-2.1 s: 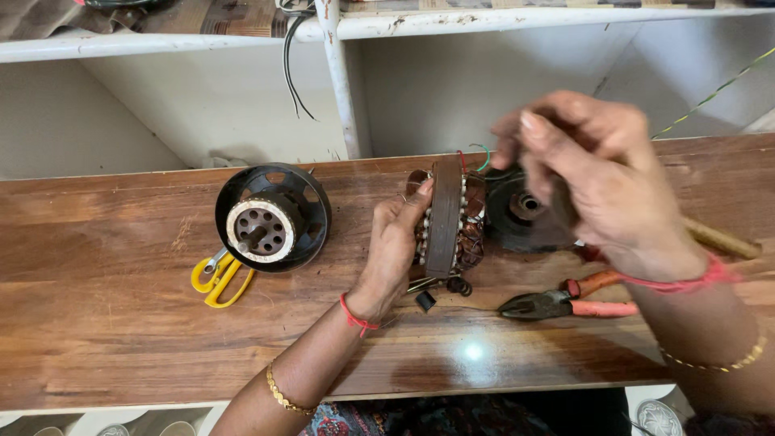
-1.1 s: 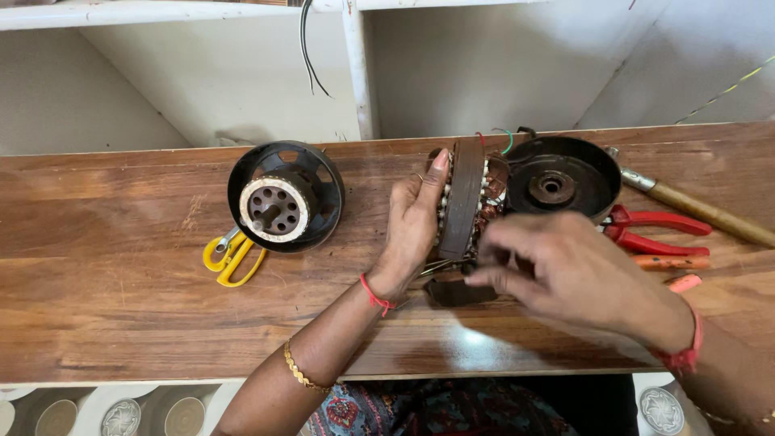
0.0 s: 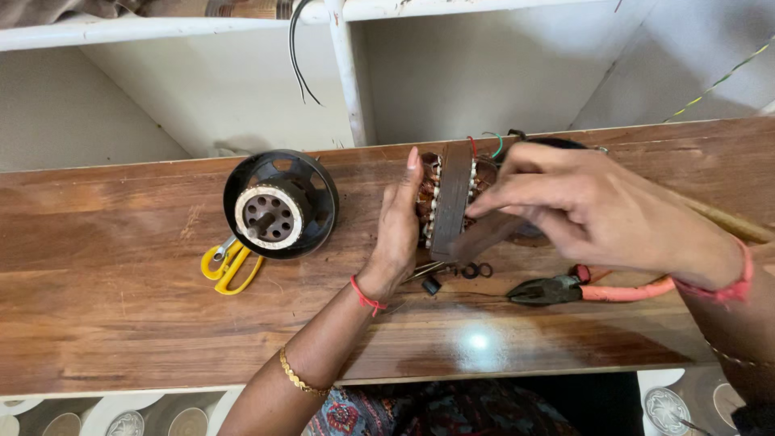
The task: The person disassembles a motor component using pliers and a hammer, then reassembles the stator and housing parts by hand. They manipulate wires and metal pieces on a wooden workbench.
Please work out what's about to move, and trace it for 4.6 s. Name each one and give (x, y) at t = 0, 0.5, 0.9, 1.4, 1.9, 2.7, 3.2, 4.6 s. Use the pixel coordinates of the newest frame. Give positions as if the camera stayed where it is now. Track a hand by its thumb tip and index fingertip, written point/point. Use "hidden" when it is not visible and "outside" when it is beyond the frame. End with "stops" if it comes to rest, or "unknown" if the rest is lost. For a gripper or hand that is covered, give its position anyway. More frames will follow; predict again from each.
copper-wound motor stator: (454, 201) (448, 204) (449, 214) (449, 224) (465, 209) (489, 185) (459, 221) (449, 209)
piece of brown sandpaper: (487, 234) (450, 194) (448, 205) (446, 223) hidden hidden hidden (447, 216)
left hand: (405, 161)/(425, 161) (461, 213)/(464, 195) (444, 200)/(437, 179) (438, 200)/(448, 187) (419, 191)/(425, 172) (436, 207)/(429, 178) (418, 183)/(431, 190) (434, 178)/(447, 191)
right hand: (520, 217)/(482, 206) (441, 174)/(422, 137) (360, 229)/(354, 125) (426, 116)/(374, 106) (342, 214)/(364, 113) (338, 189)/(390, 91) (370, 135)/(390, 103) (456, 185)/(462, 145)

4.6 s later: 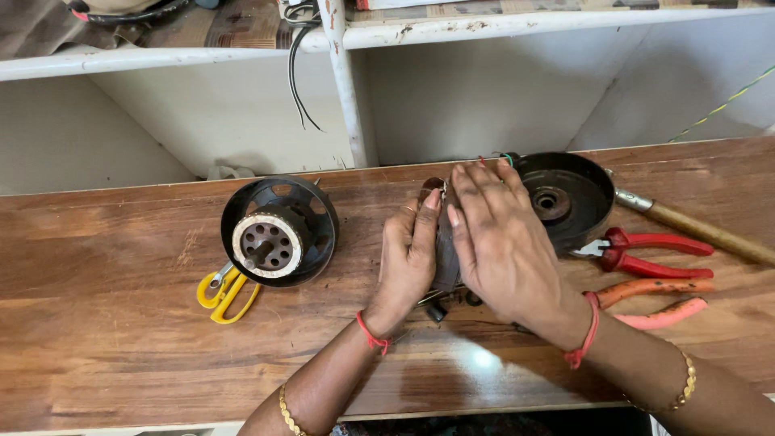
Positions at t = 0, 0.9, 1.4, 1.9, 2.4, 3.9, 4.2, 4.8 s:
piece of brown sandpaper: (446, 248) (450, 252) (452, 255) (530, 143) (528, 162) (452, 223) (459, 195) (455, 197)
right hand: (455, 215)/(460, 173) (438, 220)/(445, 178) (455, 215)/(447, 202) (597, 103)/(520, 127) (553, 137)/(527, 129) (445, 227)/(452, 180) (462, 169)/(455, 160) (476, 174)/(468, 173)

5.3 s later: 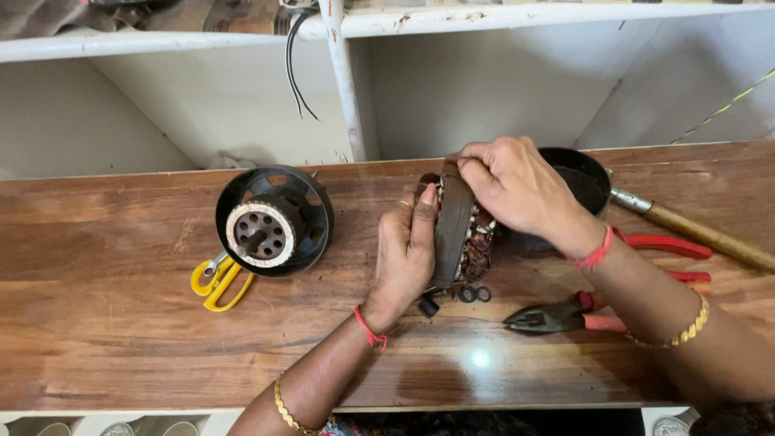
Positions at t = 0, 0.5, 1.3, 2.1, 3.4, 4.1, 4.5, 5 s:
copper-wound motor stator: (458, 230) (454, 230) (452, 228) (443, 231) (455, 232) (453, 225) (449, 224) (428, 217)
piece of brown sandpaper: (457, 194) (450, 207) (449, 193) (438, 226) (454, 193) (647, 142) (600, 156) (610, 155)
black round motor end cover: (569, 191) (569, 191) (569, 191) (569, 191) (569, 191) (569, 191) (577, 203) (584, 212)
left hand: (427, 190)/(436, 208) (428, 189)/(436, 204) (425, 189)/(438, 206) (422, 184)/(436, 196) (426, 192)/(433, 223) (484, 238)/(425, 173) (469, 217)/(434, 172) (397, 183)/(396, 166)
right hand: (460, 155)/(450, 155) (461, 168)/(454, 154) (468, 164)/(459, 160) (440, 203)/(436, 177) (461, 160)/(454, 163) (661, 93)/(637, 123) (572, 173)/(581, 158) (592, 177)/(587, 162)

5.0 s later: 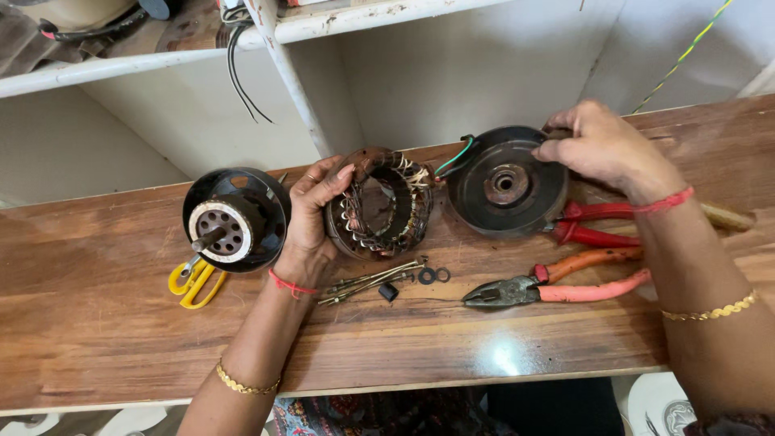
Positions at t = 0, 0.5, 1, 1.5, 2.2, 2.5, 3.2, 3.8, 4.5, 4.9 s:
piece of brown sandpaper: (558, 133) (567, 143) (561, 150) (571, 143) (560, 117) (545, 124) (542, 131) (606, 101) (647, 172) (610, 198)
rotor with shaft in black vented housing: (234, 222) (234, 222) (234, 222) (234, 222) (243, 221) (253, 226) (270, 228) (253, 218) (238, 221) (238, 221)
left hand: (346, 173)/(349, 159) (329, 151)/(366, 160) (314, 167)/(330, 159) (321, 163)/(340, 159) (246, 180)/(241, 172) (246, 178)/(234, 162) (301, 181)/(271, 166) (261, 166)/(258, 168) (272, 146)/(236, 131) (383, 164)/(342, 124)
right hand: (542, 156)/(540, 142) (544, 166)/(536, 150) (535, 172)/(529, 149) (538, 157)/(548, 148) (524, 112)/(544, 120) (511, 120)/(532, 126) (508, 125)/(526, 128) (579, 93)/(578, 85) (646, 196)/(638, 178) (572, 226)/(575, 208)

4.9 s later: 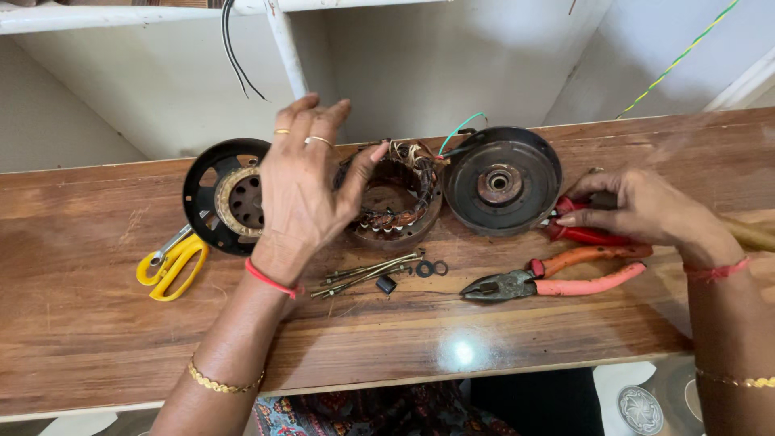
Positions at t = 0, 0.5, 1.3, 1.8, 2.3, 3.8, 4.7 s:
copper-wound motor stator: (390, 196) (386, 192) (489, 180) (510, 182) stops
piece of brown sandpaper: (602, 199) (644, 183) (663, 153) (607, 159) hidden hidden hidden
rotor with shaft in black vented housing: (237, 197) (237, 197) (237, 197) (237, 197) (242, 201) (352, 202) (356, 201)
black round motor end cover: (501, 182) (501, 182) (582, 156) (601, 150) stops
red-handled cutting pliers: (586, 224) (606, 236) stops
bunch of long brass bolts: (366, 275) (366, 275) (366, 275) (366, 275) (348, 279) (425, 278) (426, 279)
left hand: (387, 151)/(345, 105) (384, 269)/(369, 119) (513, 244)/(456, 115) (387, 129)/(342, 81) (243, 149)/(234, 147) (358, 145)/(347, 140) (343, 142)/(347, 134)
right hand: (564, 224)/(566, 207) (591, 210)/(594, 160) (642, 185)/(642, 161) (562, 193)/(558, 154) (379, 291)/(374, 258) outside/(331, 431) (497, 285)/(446, 269)

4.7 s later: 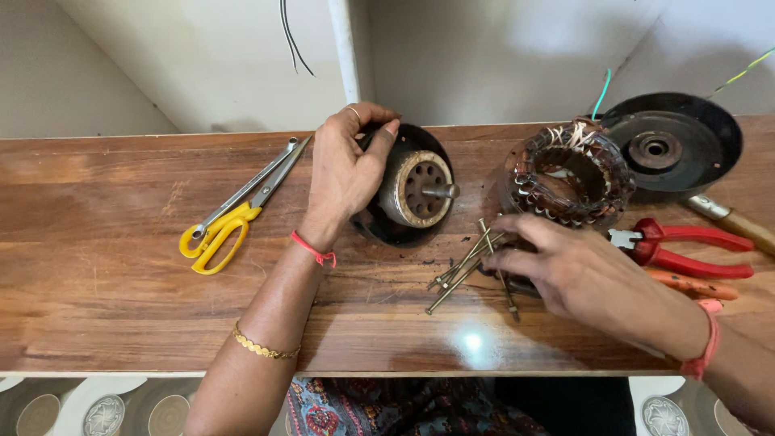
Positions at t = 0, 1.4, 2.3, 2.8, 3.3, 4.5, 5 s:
bunch of long brass bolts: (467, 269) (437, 258) stops
left hand: (388, 125)/(391, 116) (397, 235)/(418, 149) (395, 226)/(414, 147) (395, 226)/(412, 149) (403, 228)/(414, 148) (403, 232)/(416, 148) (400, 228)/(409, 149)
right hand: (537, 279)/(485, 259) (450, 215)/(446, 195) (457, 198)/(458, 184) (460, 204)/(462, 190) (482, 131)/(475, 155) (453, 200)/(438, 157) (464, 190)/(465, 183)

